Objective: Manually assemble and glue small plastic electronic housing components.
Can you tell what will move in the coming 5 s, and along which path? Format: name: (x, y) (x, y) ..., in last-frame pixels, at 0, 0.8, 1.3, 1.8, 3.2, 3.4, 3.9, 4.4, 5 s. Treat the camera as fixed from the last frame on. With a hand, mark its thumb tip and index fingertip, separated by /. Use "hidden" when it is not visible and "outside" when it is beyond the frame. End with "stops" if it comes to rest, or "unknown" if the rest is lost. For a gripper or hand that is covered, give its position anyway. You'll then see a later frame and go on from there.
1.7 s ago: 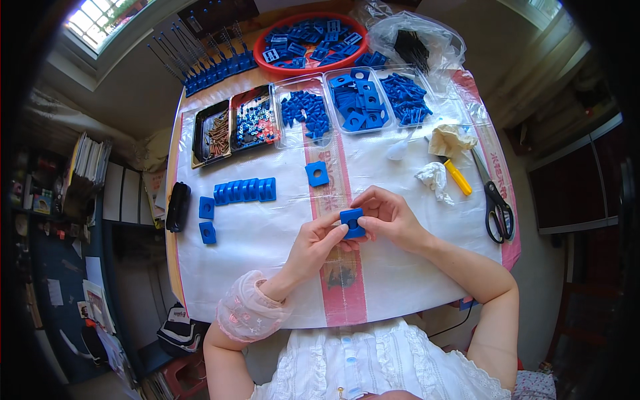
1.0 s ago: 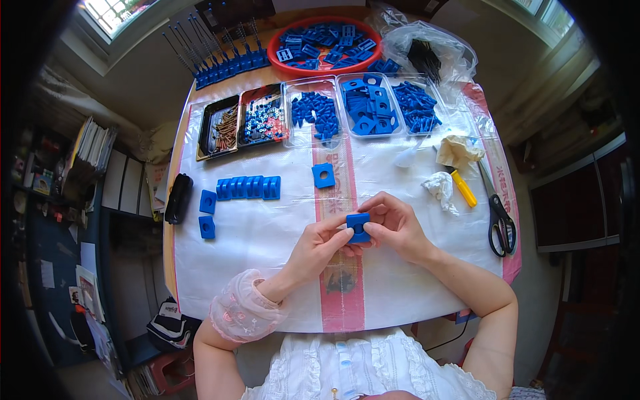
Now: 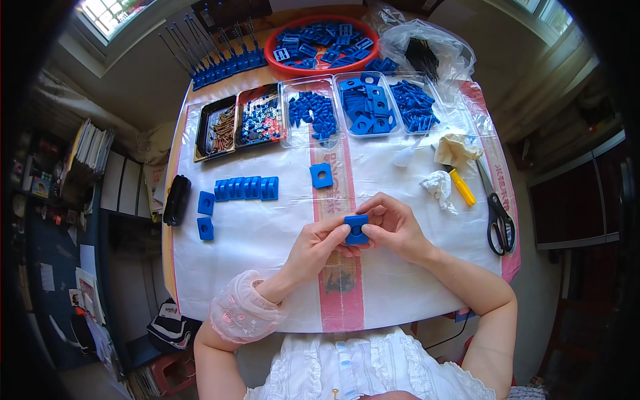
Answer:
left hand: (345, 226)/(360, 218) (352, 236)/(362, 217) stops

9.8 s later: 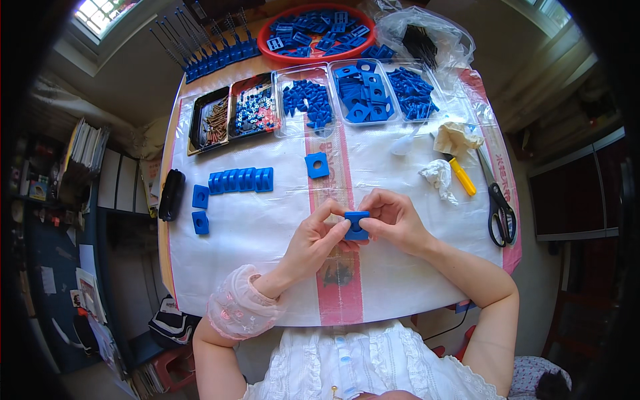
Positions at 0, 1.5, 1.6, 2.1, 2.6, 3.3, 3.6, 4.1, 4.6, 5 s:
left hand: (346, 221)/(349, 221) (349, 225)/(352, 220) (349, 226)/(351, 220) (349, 226)/(350, 218) (348, 225)/(348, 216) (350, 228)/(350, 213) (350, 230)/(351, 214) (350, 230)/(351, 212) (349, 226)/(351, 204) (348, 226)/(350, 202)

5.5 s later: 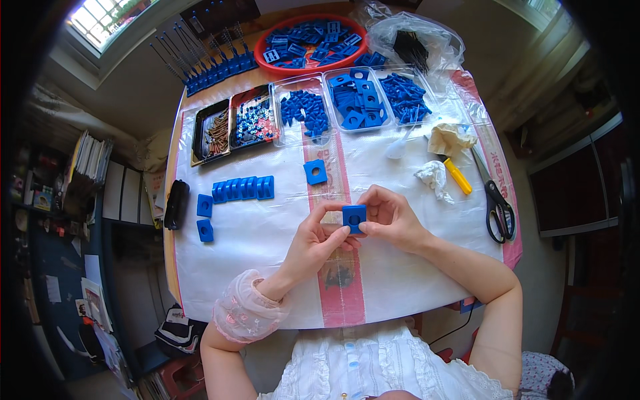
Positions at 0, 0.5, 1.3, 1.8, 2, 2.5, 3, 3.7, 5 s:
left hand: (348, 229)/(348, 208) (349, 232)/(352, 209) (350, 239)/(355, 214) (352, 243)/(358, 216) (352, 243)/(359, 217) (350, 231)/(351, 210) (339, 220)/(347, 211) stops
right hand: (362, 228)/(361, 210) (365, 213)/(363, 213) (360, 226)/(363, 217) (360, 228)/(363, 220) (360, 228)/(363, 220) (365, 217)/(361, 211) stops

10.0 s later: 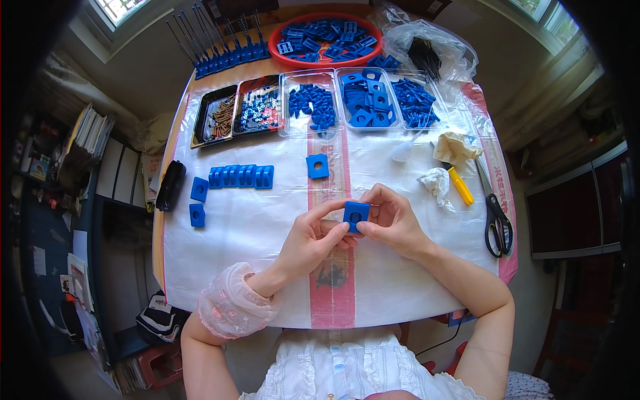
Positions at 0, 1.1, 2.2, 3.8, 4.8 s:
blue square plastic housing with round hole: (355, 217) (353, 218) (183, 222) (181, 215) (181, 215)
blue slotted plastic housing base: (265, 177) (265, 177) (265, 177) (265, 177) (284, 198)
left hand: (348, 226)/(353, 203) (347, 220)/(352, 208) (174, 224)/(181, 215) (271, 195)/(276, 157) (286, 213)/(284, 166)
right hand: (360, 227)/(364, 209) (364, 215)/(361, 209) (364, 216)/(359, 216) (362, 218)/(358, 218) (371, 217)/(367, 220)

